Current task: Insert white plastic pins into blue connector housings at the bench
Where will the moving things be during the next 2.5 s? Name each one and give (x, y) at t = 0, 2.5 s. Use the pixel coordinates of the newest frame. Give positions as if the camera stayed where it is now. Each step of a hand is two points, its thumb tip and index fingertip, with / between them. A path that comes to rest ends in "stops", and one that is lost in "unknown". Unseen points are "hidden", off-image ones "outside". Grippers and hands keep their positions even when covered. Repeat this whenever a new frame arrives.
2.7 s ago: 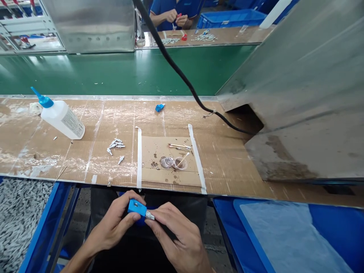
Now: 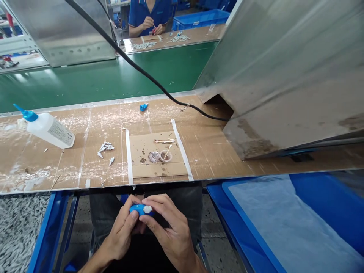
blue connector housing: (137, 210) (68, 97)
white plastic pin: (147, 209) (62, 98)
blue connector housing: (144, 107) (115, 119)
left hand: (136, 209)/(143, 213) (97, 197)/(113, 186)
right hand: (144, 213)/(142, 206) (113, 125)/(114, 123)

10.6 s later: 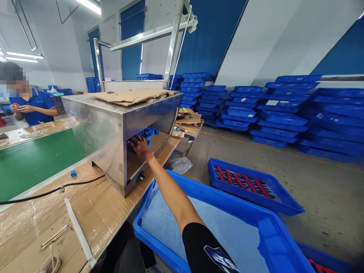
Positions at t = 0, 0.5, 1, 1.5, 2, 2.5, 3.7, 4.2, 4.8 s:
wooden cotton swab: (52, 256) (52, 256) (52, 256) (51, 267) (50, 272) (53, 270) (60, 262) (63, 261) (66, 259)

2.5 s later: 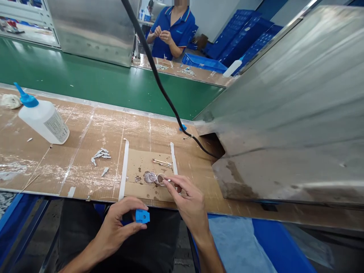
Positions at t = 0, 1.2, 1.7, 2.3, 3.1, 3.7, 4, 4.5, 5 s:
blue connector housing: (142, 216) (134, 205) (122, 228) (97, 220) (120, 204) (119, 202) (119, 202) (123, 197) (130, 200)
white plastic pin: hidden hidden hidden hidden (152, 178) (150, 178) (152, 178) (162, 177) (146, 202)
left hand: (146, 224)/(147, 211) (133, 201)/(139, 196) (123, 223)/(121, 224) (100, 224)/(106, 216) (122, 204)/(127, 200) (122, 203)/(127, 200) (121, 201)/(127, 201) (125, 196)/(130, 196) (131, 197)/(135, 200)
right hand: (166, 182)/(163, 179) (170, 180)/(170, 177) (147, 183)/(143, 179) (110, 175)/(106, 171) (160, 178)/(151, 176) (156, 178)/(149, 177) (159, 178)/(153, 176) (169, 181)/(166, 177) (155, 208)/(153, 205)

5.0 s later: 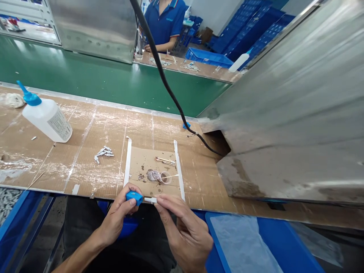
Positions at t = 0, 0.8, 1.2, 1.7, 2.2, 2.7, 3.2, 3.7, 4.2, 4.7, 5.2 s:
blue connector housing: (134, 198) (131, 203) (126, 216) (128, 216) (127, 222) (127, 225) (130, 225) (112, 213) (126, 212) stops
white plastic pin: (151, 200) (142, 208) (139, 225) (141, 225) (136, 229) (135, 232) (142, 232) (149, 232) (138, 222) stops
left hand: (135, 195)/(139, 198) (131, 204)/(136, 204) (127, 219)/(131, 213) (130, 216)/(134, 219) (130, 218)/(132, 227) (130, 221)/(130, 227) (131, 226)/(133, 228) (110, 209)/(116, 209) (125, 215)/(130, 212) (129, 217)/(134, 212) (128, 214)/(131, 214)
right hand: (160, 206)/(158, 203) (149, 215)/(146, 213) (144, 229)/(141, 224) (143, 232)/(139, 222) (145, 238)/(136, 234) (146, 242)/(137, 236) (145, 234)/(140, 237) (151, 238)/(150, 256) (142, 228)/(146, 249) (144, 214)/(141, 244) (142, 225)/(137, 222)

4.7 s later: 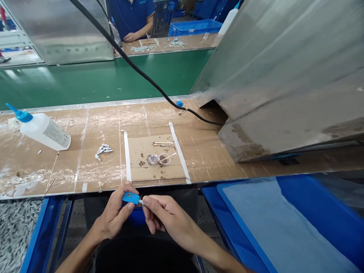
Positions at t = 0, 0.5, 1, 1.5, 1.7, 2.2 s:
blue connector housing: (131, 198) (130, 199) (132, 213) (136, 210) (134, 224) (134, 234)
white plastic pin: (141, 202) (141, 202) (142, 214) (147, 210) (146, 225) (144, 235)
left hand: (132, 201)/(137, 197) (131, 198)/(136, 199) (131, 216)/(136, 210) (135, 213)/(140, 208) (136, 232)/(142, 216) (136, 243)/(142, 226)
right hand: (143, 195)/(147, 222) (144, 205)/(139, 203) (144, 218)/(138, 218) (148, 212)/(143, 211) (150, 228)/(142, 223) (151, 238)/(141, 232)

